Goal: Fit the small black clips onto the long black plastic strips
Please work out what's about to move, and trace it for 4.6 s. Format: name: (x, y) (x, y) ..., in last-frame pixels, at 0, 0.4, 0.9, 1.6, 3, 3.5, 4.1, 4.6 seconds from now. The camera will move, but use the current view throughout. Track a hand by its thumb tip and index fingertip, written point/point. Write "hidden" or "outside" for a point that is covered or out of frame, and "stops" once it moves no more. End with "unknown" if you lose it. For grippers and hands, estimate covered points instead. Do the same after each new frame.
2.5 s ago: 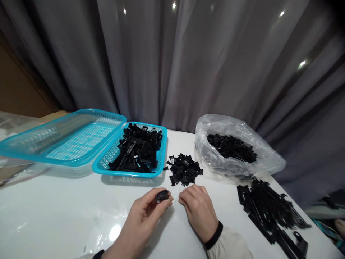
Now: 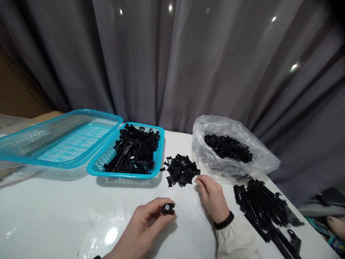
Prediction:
small white gear: hidden (177, 211) (173, 209) (171, 210) (169, 205) hidden hidden hidden
small black clip: hidden hidden hidden hidden (182, 202) (171, 207) (171, 211) (174, 208)
left hand: (173, 213)/(175, 211) (177, 218)/(180, 213) (176, 217)/(178, 217) (175, 216)/(174, 221) (173, 212)/(176, 205) (172, 213)/(177, 208) (174, 216)/(179, 221) (169, 217)/(174, 200)
right hand: (198, 181)/(195, 185) (184, 207)/(175, 212) (183, 211)/(171, 211) (184, 212)/(169, 215) (189, 207)/(176, 199) (177, 211)/(173, 202) (177, 216)/(173, 204) (184, 211)/(178, 201)

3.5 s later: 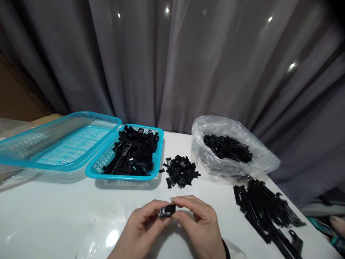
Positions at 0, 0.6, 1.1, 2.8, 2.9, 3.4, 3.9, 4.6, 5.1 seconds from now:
long black plastic strip: (164, 213) (168, 216) (171, 210) (180, 197) (199, 177) hidden hidden hidden hidden
small black clip: (170, 209) (170, 214) (172, 211) (180, 198) (198, 183) hidden hidden hidden hidden
long black plastic strip: hidden hidden hidden hidden hidden hidden hidden (164, 224) (168, 212)
left hand: (171, 216)/(176, 211) (172, 219)/(177, 224) (168, 219)/(173, 203) (166, 210)/(172, 200) (163, 211)/(170, 200) (159, 213)/(170, 209) (162, 219)/(172, 217) (169, 216)/(174, 231) (178, 230)/(172, 224)
right hand: (176, 213)/(172, 204) (175, 219)/(172, 206) (183, 213)/(176, 203) (187, 201)/(183, 201) (201, 188)/(199, 185) (159, 164)/(154, 160) (141, 153)/(139, 150) (181, 210)/(170, 193) (176, 215)/(170, 204)

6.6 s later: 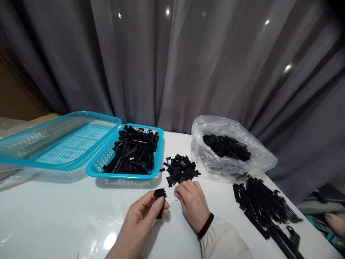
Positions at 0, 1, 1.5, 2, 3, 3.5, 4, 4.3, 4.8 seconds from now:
long black plastic strip: (160, 199) (162, 192) (167, 198) (168, 203) (156, 201) (159, 201) (164, 207) (166, 212) (167, 220)
small white gear: hidden hidden hidden hidden hidden hidden (182, 192) (179, 204) (169, 219)
left hand: (164, 196)/(166, 206) (166, 196)/(168, 203) (171, 203)/(172, 210) (174, 211)/(175, 214) (160, 206)/(162, 212) (161, 206)/(163, 215) (167, 211)/(169, 219) (168, 217)/(170, 225) (169, 221)/(173, 230)
right hand: (179, 190)/(177, 196) (187, 192)/(179, 191) (200, 216)/(193, 211) outside (178, 202)/(177, 207) (178, 200)/(172, 202) (187, 190)/(182, 192) (182, 203)/(179, 205) (172, 219)/(165, 217)

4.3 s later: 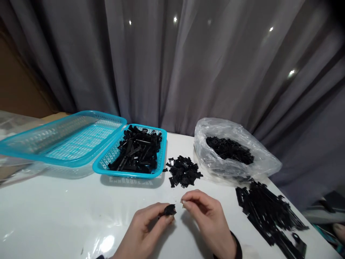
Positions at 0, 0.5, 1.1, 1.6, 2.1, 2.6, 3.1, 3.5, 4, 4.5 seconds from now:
long black plastic strip: (169, 210) (171, 218) (172, 222) (160, 195) (163, 200) (164, 200) (164, 200) (164, 201) (165, 201) (170, 210)
small white gear: (183, 202) (173, 216) (174, 219) (159, 194) (163, 199) (163, 199) (162, 199) (163, 199) (164, 201) (170, 209)
left hand: (171, 214)/(173, 223) (172, 219)/(176, 229) (174, 221)/(179, 232) (162, 200)/(165, 203) (164, 203)/(168, 210) (165, 204)/(168, 211) (165, 204)/(169, 209) (165, 204)/(169, 211) (166, 204)/(169, 210) (171, 213)/(174, 220)
right hand: (186, 202)/(182, 204) (176, 216)/(169, 214) (176, 219)/(171, 217) (199, 191)/(195, 194) (187, 195)/(184, 197) (190, 195)/(188, 200) (180, 197)/(176, 196) (190, 196)/(188, 198) (192, 192)/(187, 200) (183, 206)/(178, 211)

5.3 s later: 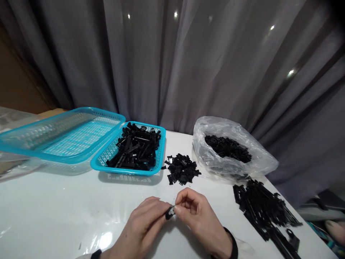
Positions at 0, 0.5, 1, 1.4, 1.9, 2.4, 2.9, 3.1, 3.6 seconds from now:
long black plastic strip: (170, 213) (171, 212) (167, 204) (168, 205) (168, 205) (168, 206) stops
small white gear: (170, 212) (171, 210) (166, 203) (167, 204) (168, 205) (167, 205) (165, 206) (165, 204) hidden
small white gear: (173, 210) (174, 210) (170, 203) (171, 204) (171, 204) (171, 205) (169, 206) (169, 204) hidden
small black clip: hidden hidden (197, 174) (199, 179) (197, 180) (200, 184) (191, 187) (185, 198) (169, 204)
left hand: (167, 214)/(174, 219) (169, 214)/(173, 222) (169, 207)/(169, 219) (169, 207)/(169, 219) (169, 208)/(170, 220) (169, 209)/(169, 221) (168, 208)/(168, 223) (169, 207)/(168, 221) (167, 208)/(171, 219)
right hand: (174, 209)/(178, 208) (177, 207)/(179, 204) (202, 176)/(199, 176) (204, 178)/(203, 180) (198, 181)/(198, 181) (205, 186)/(201, 188) (197, 187)/(193, 187) (189, 198)/(180, 193) (170, 211)/(170, 196)

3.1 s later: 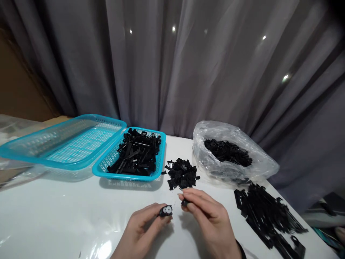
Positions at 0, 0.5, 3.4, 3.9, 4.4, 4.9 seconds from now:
long black plastic strip: (165, 212) (166, 213) (172, 210) (173, 199) hidden hidden
small black clip: (184, 203) (170, 210) (171, 225) (169, 209) hidden hidden
right hand: (189, 203)/(179, 199) (170, 217)/(171, 201) (178, 223)/(174, 228) (174, 212)/(172, 212) (217, 149)/(219, 141) (144, 172)/(148, 167)

